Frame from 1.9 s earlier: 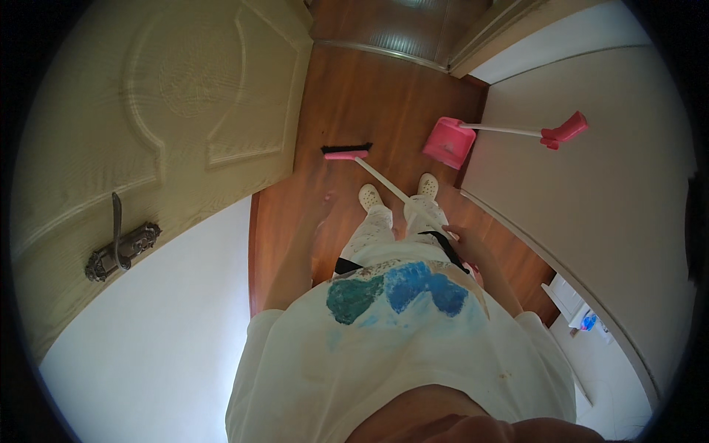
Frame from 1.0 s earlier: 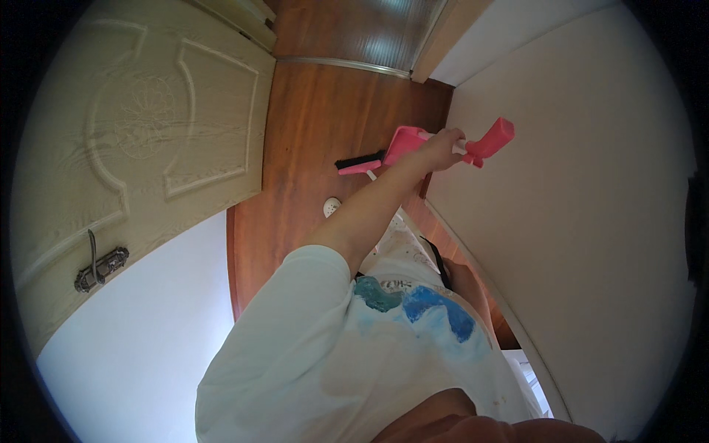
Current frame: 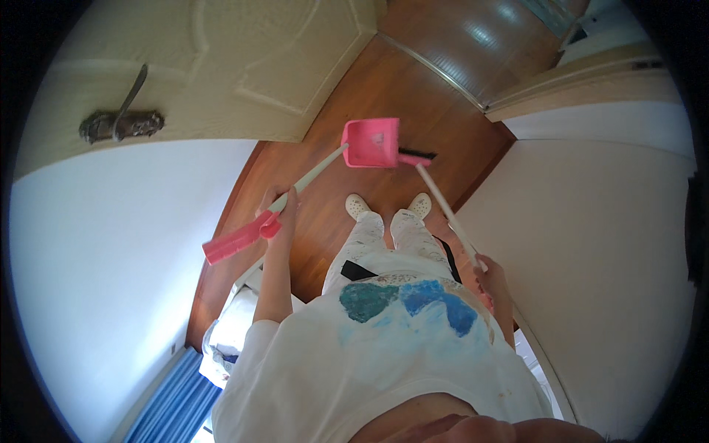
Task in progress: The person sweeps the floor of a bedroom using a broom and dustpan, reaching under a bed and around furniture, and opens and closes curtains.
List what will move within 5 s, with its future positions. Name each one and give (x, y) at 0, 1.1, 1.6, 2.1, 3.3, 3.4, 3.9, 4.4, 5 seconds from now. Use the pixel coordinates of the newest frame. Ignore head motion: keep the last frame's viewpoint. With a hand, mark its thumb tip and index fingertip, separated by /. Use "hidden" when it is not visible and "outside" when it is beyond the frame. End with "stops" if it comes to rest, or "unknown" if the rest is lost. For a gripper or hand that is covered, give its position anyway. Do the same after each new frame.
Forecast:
pink broom with white handle: (445, 208) (336, 186) (354, 189) (354, 197) (386, 207) (392, 198) (312, 198) (293, 184) (353, 62)
pink long-handled dustpan: (363, 145) (300, 234) (302, 232) (302, 232) (302, 232) (302, 232) (302, 232) (292, 237) (291, 226)
cream panelled door: (199, 72) (199, 72) (199, 72) (221, 78) (430, 42) (438, 49) (213, 75) stops
left hand: (291, 191)/(291, 193) (253, 286)/(255, 287) (250, 217)/(254, 213) (184, 121)/(169, 120) (349, 254)/(342, 251) (333, 274)/(332, 274) (261, 290)/(257, 291) (256, 283)/(256, 283) (263, 293)/(264, 293)
right hand: (476, 268)/(476, 258) (382, 215)/(377, 201) (407, 221)/(409, 211) (408, 237)/(407, 226) (439, 237)/(437, 228) (440, 226)/(439, 218) (352, 195)/(349, 193) (326, 175)/(326, 179) (365, 75)/(368, 82)

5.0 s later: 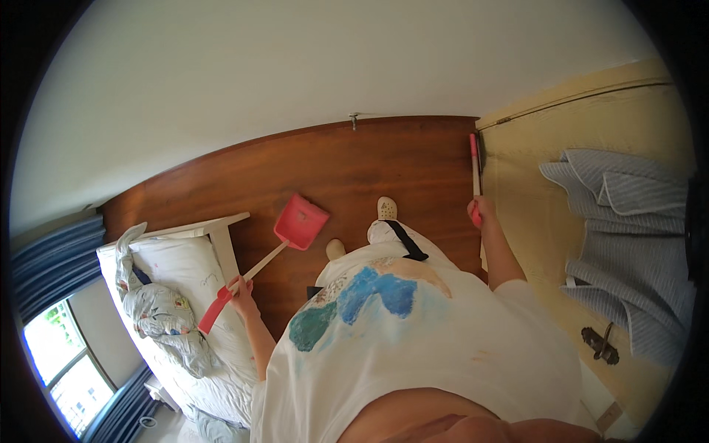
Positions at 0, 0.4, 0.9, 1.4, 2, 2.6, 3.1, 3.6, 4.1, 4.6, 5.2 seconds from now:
pink broom with white handle: (476, 177) (417, 177) (333, 187) (356, 175) (373, 180) (310, 192) (312, 186) (331, 181) (307, 158) (286, 150) (313, 146)
pink long-handled dustpan: (297, 226) (306, 226) (297, 232) (288, 244) (284, 251) (277, 250) (277, 250) (277, 250) (277, 250) (266, 229) (244, 215)
left hand: (240, 277)/(240, 277) (252, 285)/(252, 285) (254, 294)/(254, 293) (259, 297)/(258, 297) (258, 296)/(258, 296) (223, 315)/(218, 301) (156, 367)/(153, 362) (270, 269)/(278, 262) (269, 298)/(257, 305) (258, 268)/(259, 267) (235, 270)/(239, 270)
right hand: (473, 194)/(469, 202) (412, 209)/(415, 213) (371, 200)/(367, 198) (377, 200)/(378, 193) (405, 199)/(403, 195) (326, 204)/(330, 205) (361, 190)/(354, 181) (392, 171)/(379, 166) (376, 147)/(362, 142) (327, 143)/(317, 139) (373, 133)/(365, 131)

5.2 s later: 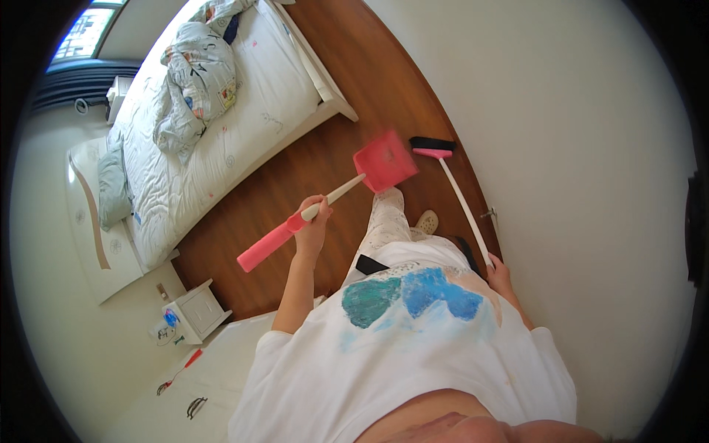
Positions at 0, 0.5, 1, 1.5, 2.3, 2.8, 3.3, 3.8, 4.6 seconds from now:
pink broom with white handle: (463, 202) (412, 104) (418, 140) (409, 83) (427, 86) (443, 103) (406, 61) (370, 47) (377, 29)
pink long-handled dustpan: (379, 165) (361, 155) (355, 132) (363, 125) (370, 70) (355, 6) outside outside outside
left hand: (325, 201)/(325, 200) (319, 178)/(320, 179) (315, 164)/(315, 163) (326, 153)/(325, 151) (308, 86)/(311, 89) (146, 67)/(163, 74) unknown
right hand: (488, 264)/(488, 253) (440, 147)/(439, 138) (464, 188)/(459, 177) (449, 132)/(446, 122) (470, 129)/(467, 119) (479, 139)/(475, 129) (434, 84)/(433, 77) (418, 58)/(414, 55) (425, 38)/(423, 37)

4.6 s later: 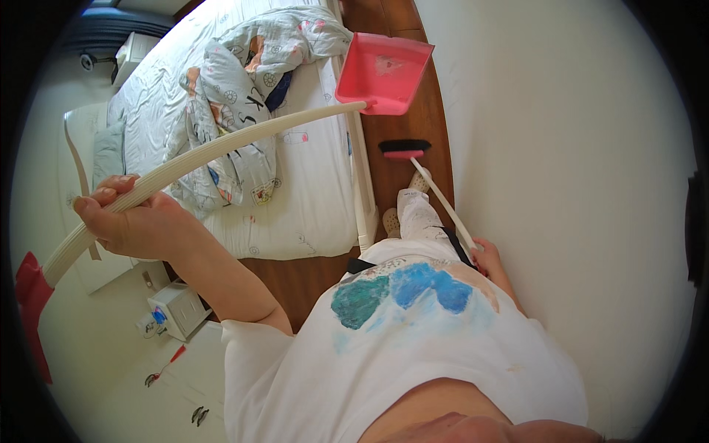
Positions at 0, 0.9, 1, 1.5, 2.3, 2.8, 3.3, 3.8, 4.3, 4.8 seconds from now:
pink broom with white handle: (440, 196) (445, 136) (440, 114) (433, 90) (411, 59) outside (413, 28) outside (400, 2) outside
pink long-handled dustpan: (381, 82) outside outside outside outside outside outside hidden hidden hidden
right hand: (473, 247)/(473, 236) (475, 191)/(473, 183) (466, 160)/(465, 154) (470, 140)/(470, 134) (460, 90)/(459, 87) (404, 16)/(405, 15) (453, 58)/(453, 57) outside (444, 24)/(445, 22) outside

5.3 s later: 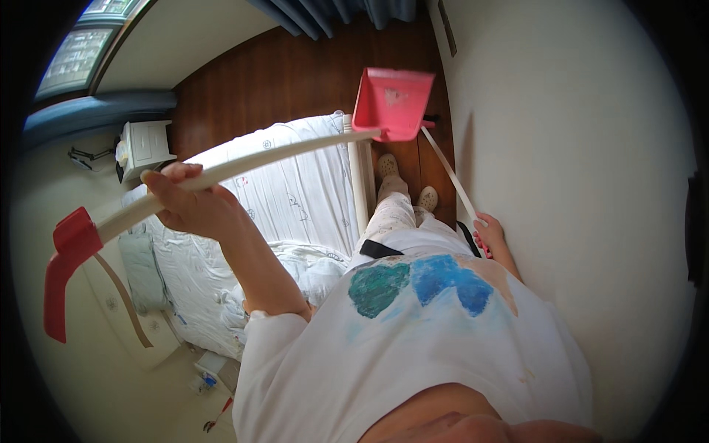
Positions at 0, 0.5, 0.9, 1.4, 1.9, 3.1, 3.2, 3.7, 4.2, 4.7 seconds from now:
pink broom with white handle: (450, 172) (425, 143) (414, 127) (412, 86) (419, 86) (390, 11) (405, 9) (367, 10) (389, 28) (404, 42)
pink long-handled dustpan: (390, 110) (340, 59) (302, 91) (310, 112) (305, 106) (299, 103) stops
blue curtain: (332, 16) (332, 16) (332, 16) (332, 16) (332, 16) (332, 16) (332, 16) (332, 16) outside outside
left hand: (147, 176)/(172, 177) (182, 79)/(190, 78) (235, 79)/(240, 84) (253, 108)/(256, 113) (237, 100)/(237, 103) (228, 103)/(229, 109) (234, 107)/(234, 114) (287, 39)/(287, 52) outside outside
right hand: (476, 222)/(477, 214) (463, 192)/(464, 182) (457, 177)/(456, 172) (439, 109)/(441, 115) (443, 100)/(447, 107) (422, 19)/(423, 24) (424, 17)/(425, 20) (395, 16)/(398, 21) (425, 47)/(421, 52) (428, 53)/(422, 60)

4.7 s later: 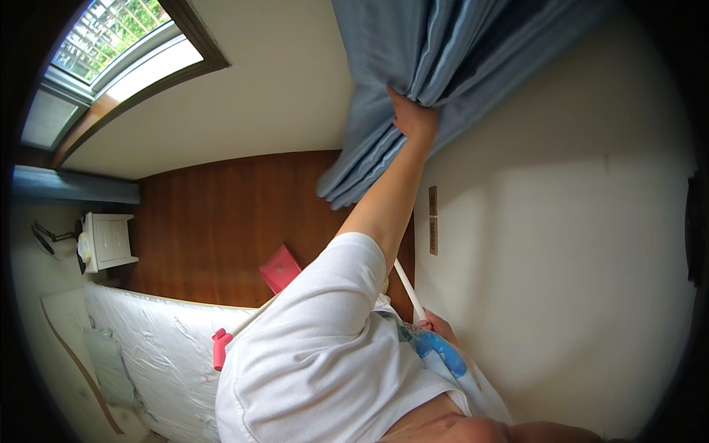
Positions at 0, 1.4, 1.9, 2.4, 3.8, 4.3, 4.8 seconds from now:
pink broom with white handle: (407, 286) (417, 235) (363, 235) (339, 243) (305, 233) (335, 198) (226, 199)
pink long-handled dustpan: (280, 271) (280, 271) (280, 271) (280, 271) (273, 280) (268, 281) (265, 282)
blue curtain: (427, 78) (195, 127) (186, 133) (434, 118) (323, 72) stops
left hand: (438, 107)/(394, 87) (193, 168)/(185, 174) (197, 152)/(190, 161) (432, 188)/(415, 157) (251, 318)/(253, 319) (252, 325)/(253, 325) (256, 326)/(258, 327)
right hand: (427, 313)/(418, 312) (431, 269)/(429, 264) (376, 276)/(374, 263) (406, 303)/(402, 289) (362, 241)/(350, 231) (399, 198)/(389, 194) (255, 181)/(251, 181)

